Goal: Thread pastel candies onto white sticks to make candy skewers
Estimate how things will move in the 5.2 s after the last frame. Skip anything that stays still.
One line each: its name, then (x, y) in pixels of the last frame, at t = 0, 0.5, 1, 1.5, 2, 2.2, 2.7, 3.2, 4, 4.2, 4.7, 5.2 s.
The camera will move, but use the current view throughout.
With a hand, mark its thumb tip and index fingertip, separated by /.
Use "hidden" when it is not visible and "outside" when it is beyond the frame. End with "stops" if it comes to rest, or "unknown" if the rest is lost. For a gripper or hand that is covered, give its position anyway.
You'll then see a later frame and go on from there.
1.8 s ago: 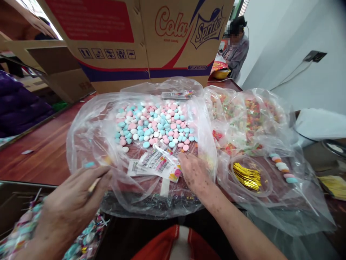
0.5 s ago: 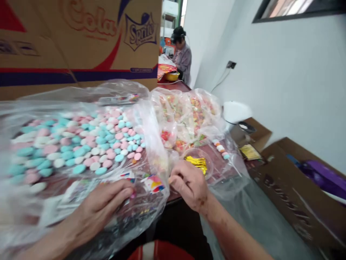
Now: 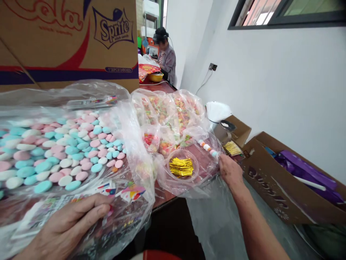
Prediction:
pastel candy skewer on a white stick: (209, 149) (176, 176) (155, 184) (150, 197) (145, 196) (144, 196) (144, 199) (146, 203) (145, 206) (146, 200) (144, 200) (161, 176)
clear printed candy wrapper: (116, 204) (110, 207) (107, 207) (107, 222) (107, 218) (107, 215) (108, 220) (105, 229) (103, 225) (109, 217) (113, 212) (107, 210)
right hand: (223, 160)/(220, 162) (204, 178)/(196, 173) (188, 180)/(177, 178) (183, 182)/(173, 183) (178, 186)/(169, 186) (177, 185)/(168, 187) (176, 185)/(167, 187) (177, 186)/(168, 188) (177, 189)/(170, 194) (178, 188)/(171, 191) (176, 191)/(170, 194) (182, 180)/(177, 184)

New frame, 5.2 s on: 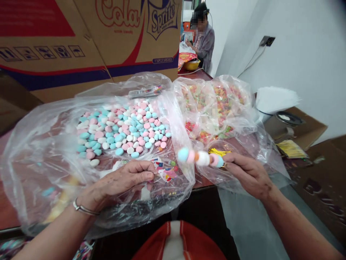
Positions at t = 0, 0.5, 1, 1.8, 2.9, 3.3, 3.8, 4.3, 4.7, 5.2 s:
pastel candy skewer on a white stick: (202, 158) (170, 145) (170, 154) (192, 158) (190, 161) (190, 162) (190, 162) (191, 175) (189, 176) (188, 175)
clear printed candy wrapper: (160, 174) (167, 169) (163, 168) (154, 167) (154, 167) (156, 167) (154, 167) (157, 176) stops
left hand: (157, 175)/(151, 184) (164, 171)/(160, 179) (158, 170)/(156, 176) (147, 171)/(146, 176) (146, 170)/(145, 175) (149, 169)/(146, 175) (147, 170)/(144, 175) (151, 174)/(144, 180) (150, 175)/(143, 179) (153, 175)/(143, 181)
right hand: (225, 166)/(219, 169) (179, 170)/(175, 159) (196, 166)/(187, 160) (221, 164)/(213, 164) (222, 166)/(214, 166) (222, 169)/(215, 167) (223, 168)/(215, 166) (223, 175)/(216, 174) (220, 172)/(214, 176) (218, 171)/(213, 176)

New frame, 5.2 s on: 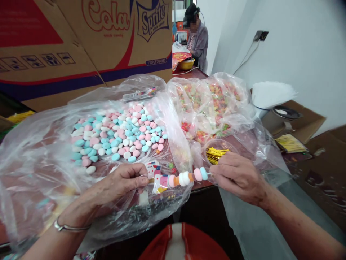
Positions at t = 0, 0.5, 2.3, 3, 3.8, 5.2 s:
pastel candy skewer on a white stick: (185, 178) (181, 172) (167, 196) (143, 166) (151, 180) (155, 173)
clear printed candy wrapper: (155, 183) (153, 177) (151, 195) (117, 159) (134, 169) (141, 163)
left hand: (150, 180)/(141, 187) (144, 181)/(137, 186) (164, 211)/(166, 203) (178, 210)/(189, 205) (129, 149)/(130, 148) (140, 147)/(143, 149)
right hand: (215, 172)/(211, 177) (210, 173)/(210, 181) (196, 193)/(197, 202) (181, 190)/(181, 201) (173, 196)/(173, 208) (174, 189)/(174, 202)

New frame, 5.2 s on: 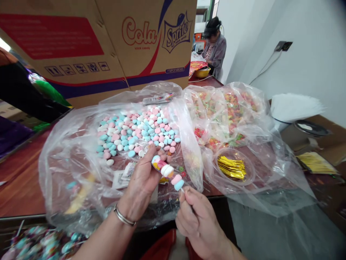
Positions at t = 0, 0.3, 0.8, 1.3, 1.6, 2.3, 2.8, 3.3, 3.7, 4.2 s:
clear printed candy wrapper: (156, 161) (158, 160) (158, 164) (158, 164) (153, 161) (155, 159) (169, 164) (159, 157) (155, 159) (155, 162)
left hand: (156, 146)/(158, 148) (161, 148)/(165, 150) (155, 146)/(156, 147) (159, 148)/(157, 154) (146, 141)/(156, 144) (160, 148)/(160, 152) (170, 155)/(173, 157) (169, 147)/(168, 151) (156, 143)/(158, 147) (152, 145)/(154, 148)
right hand: (185, 190)/(184, 203) (177, 197)/(175, 205) (183, 198)/(180, 205) (181, 197)/(178, 206) (180, 196)/(178, 208) (183, 193)/(180, 203) (180, 185)/(178, 196) (183, 194)/(178, 201) (188, 193)/(184, 203) (188, 193)/(182, 190)

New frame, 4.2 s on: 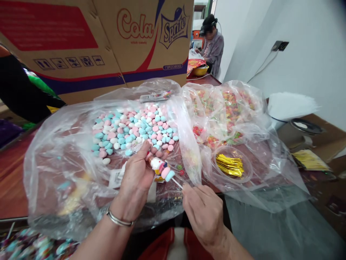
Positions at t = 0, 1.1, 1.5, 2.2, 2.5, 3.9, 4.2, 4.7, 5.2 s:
pastel candy skewer on a white stick: (161, 168) (165, 166) (167, 169) (165, 167) (159, 190) hidden (175, 190) (189, 192) (184, 198)
clear printed candy wrapper: (152, 160) (160, 161) (161, 161) (159, 160) (155, 191) hidden (173, 192) (187, 195) (183, 201)
gold twist tie: hidden hidden hidden hidden hidden hidden hidden (206, 155) (193, 176)
left hand: (150, 143)/(152, 146) (148, 143)/(160, 147) (172, 151)/(171, 158) (172, 154)/(170, 157) unknown
right hand: (187, 191)/(181, 188) (183, 184)/(183, 196) (180, 183)/(180, 194) (181, 178)/(175, 183) (187, 185)/(186, 191) (221, 159)/(217, 163) (225, 158)/(222, 160) (215, 157)/(211, 161) (197, 175)/(196, 185)

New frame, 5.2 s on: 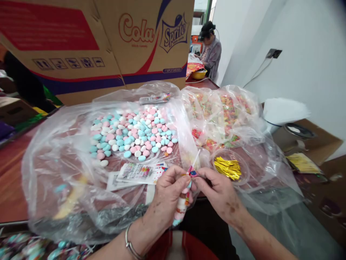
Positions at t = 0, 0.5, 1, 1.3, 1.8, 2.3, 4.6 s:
pastel candy skewer on a white stick: (183, 201) (171, 210) (152, 223) (161, 200) (175, 165) (158, 176) hidden
clear printed candy wrapper: (182, 204) (169, 212) (150, 224) (160, 199) (175, 162) (158, 169) hidden
left hand: (193, 177)/(187, 181) (187, 188)/(185, 185) (191, 219)/(178, 213) (185, 199)/(183, 200) (159, 157)/(187, 170) (163, 181)/(169, 175) unknown
right hand: (196, 178)/(195, 188) (195, 198)/(182, 192) unknown

